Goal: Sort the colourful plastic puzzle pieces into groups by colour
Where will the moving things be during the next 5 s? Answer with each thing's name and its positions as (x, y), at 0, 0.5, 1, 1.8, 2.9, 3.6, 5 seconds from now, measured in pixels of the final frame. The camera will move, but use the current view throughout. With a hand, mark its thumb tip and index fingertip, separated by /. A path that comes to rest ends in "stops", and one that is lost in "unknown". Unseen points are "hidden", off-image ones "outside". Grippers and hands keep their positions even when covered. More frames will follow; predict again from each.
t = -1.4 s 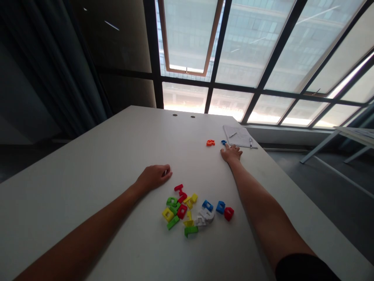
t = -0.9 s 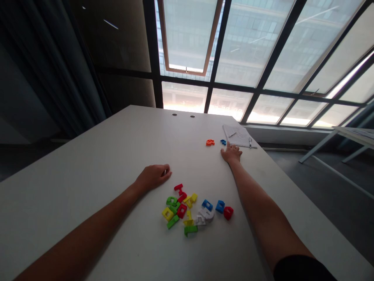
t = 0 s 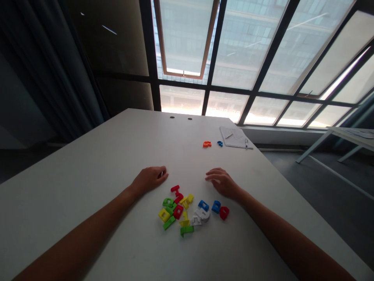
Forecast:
blue puzzle piece: (203, 206) (201, 192) (214, 167) (216, 165) (217, 145) stops
right hand: (212, 180)/(206, 181) (206, 189)/(200, 192) (217, 170)/(214, 168) (219, 170)/(216, 165) (215, 150)/(217, 148) (218, 156)/(217, 151) (212, 150)/(214, 145)

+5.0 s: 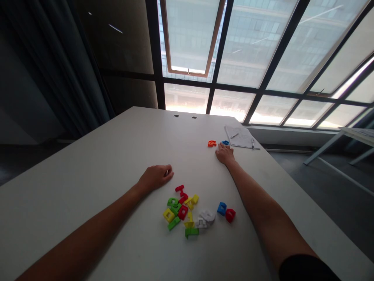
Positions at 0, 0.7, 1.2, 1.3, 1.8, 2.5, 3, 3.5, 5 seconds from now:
blue puzzle piece: (222, 208) (222, 208) (222, 208) (222, 208) (222, 173) (226, 162) (226, 148) stops
right hand: (217, 150)/(219, 145) (218, 153)/(218, 151) (223, 201)/(214, 194) (225, 206)/(217, 201) (224, 171)/(222, 172) (228, 168)/(226, 161) (222, 154)/(225, 147) (222, 151)/(226, 146) (237, 221)/(222, 209)

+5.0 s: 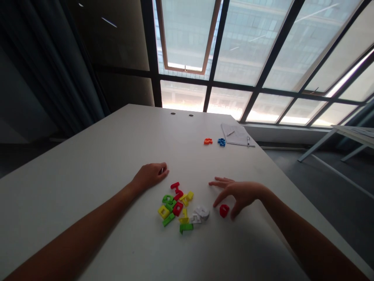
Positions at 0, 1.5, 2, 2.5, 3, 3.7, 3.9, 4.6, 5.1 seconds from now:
rounded red puzzle piece: (224, 210) (189, 142) (188, 138) stops
red T-shaped puzzle piece: (175, 186) (175, 186) (175, 186) (175, 186) (175, 186) (175, 186) (176, 183) (189, 159) (193, 148)
right hand: (231, 217)/(217, 205) (186, 148)/(187, 141) (185, 145)/(185, 140) (186, 148)/(187, 142) (183, 149)/(186, 144) (179, 186)/(174, 184) (177, 181)/(174, 182) (191, 161)/(189, 159) (188, 157)/(191, 149)

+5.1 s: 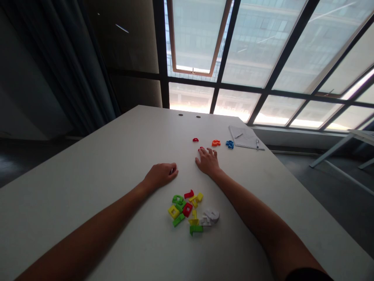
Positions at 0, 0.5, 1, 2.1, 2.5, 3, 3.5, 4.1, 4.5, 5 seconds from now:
red T-shaped puzzle piece: (202, 149) (200, 142) stops
red L-shaped puzzle piece: (189, 194) (189, 194) (189, 194) (188, 193) (201, 164) (196, 146) (196, 146) stops
right hand: (197, 158)/(199, 150) (194, 149)/(197, 143) (194, 148)/(195, 142) (192, 194)/(189, 195) (199, 166)/(198, 164) (197, 151)/(196, 146) (196, 152)/(195, 148) (194, 149)/(194, 145) (194, 149)/(194, 145) (197, 161)/(194, 158)

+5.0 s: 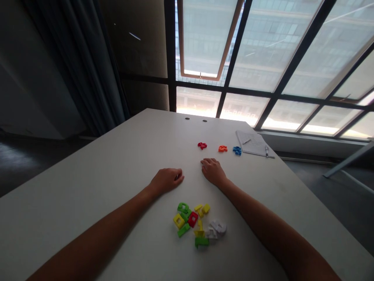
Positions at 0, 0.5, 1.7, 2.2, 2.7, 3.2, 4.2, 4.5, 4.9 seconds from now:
small yellow puzzle piece: (206, 208) (206, 208) (213, 172) (222, 160) stops
thin yellow puzzle piece: (199, 210) (199, 210) (199, 210) (199, 210) (199, 210) (199, 210) (229, 164) stops
right hand: (203, 167)/(200, 163) (207, 200)/(200, 199) (215, 177)/(211, 174) (221, 170)/(223, 158) (221, 170)/(221, 160) (202, 202)/(198, 200) (232, 166)/(229, 163) (231, 167)/(231, 159) (230, 168)/(230, 161)

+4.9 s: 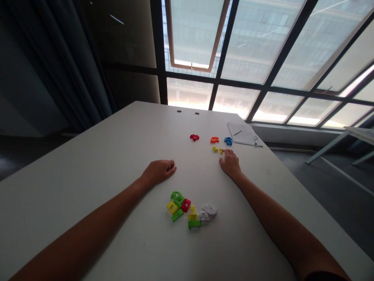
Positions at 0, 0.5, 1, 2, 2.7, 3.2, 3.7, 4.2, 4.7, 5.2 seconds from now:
rounded green puzzle piece: (176, 196) (176, 196) (176, 196) (188, 171) (196, 153) (193, 149) (193, 149) (193, 149) (193, 149) hidden
narrow green puzzle piece: (179, 202) (179, 202) (179, 202) (179, 202) (179, 202) (179, 202) (179, 204) (189, 167) (191, 158) (188, 148)
right hand: (222, 158)/(222, 151) (221, 158)/(220, 150) (221, 157)/(219, 148) (197, 178)/(188, 174) (195, 165)/(195, 156) (195, 163)/(193, 156) (183, 199)/(180, 201) (192, 168)/(190, 168) (195, 163)/(193, 158) (187, 157)/(188, 150)

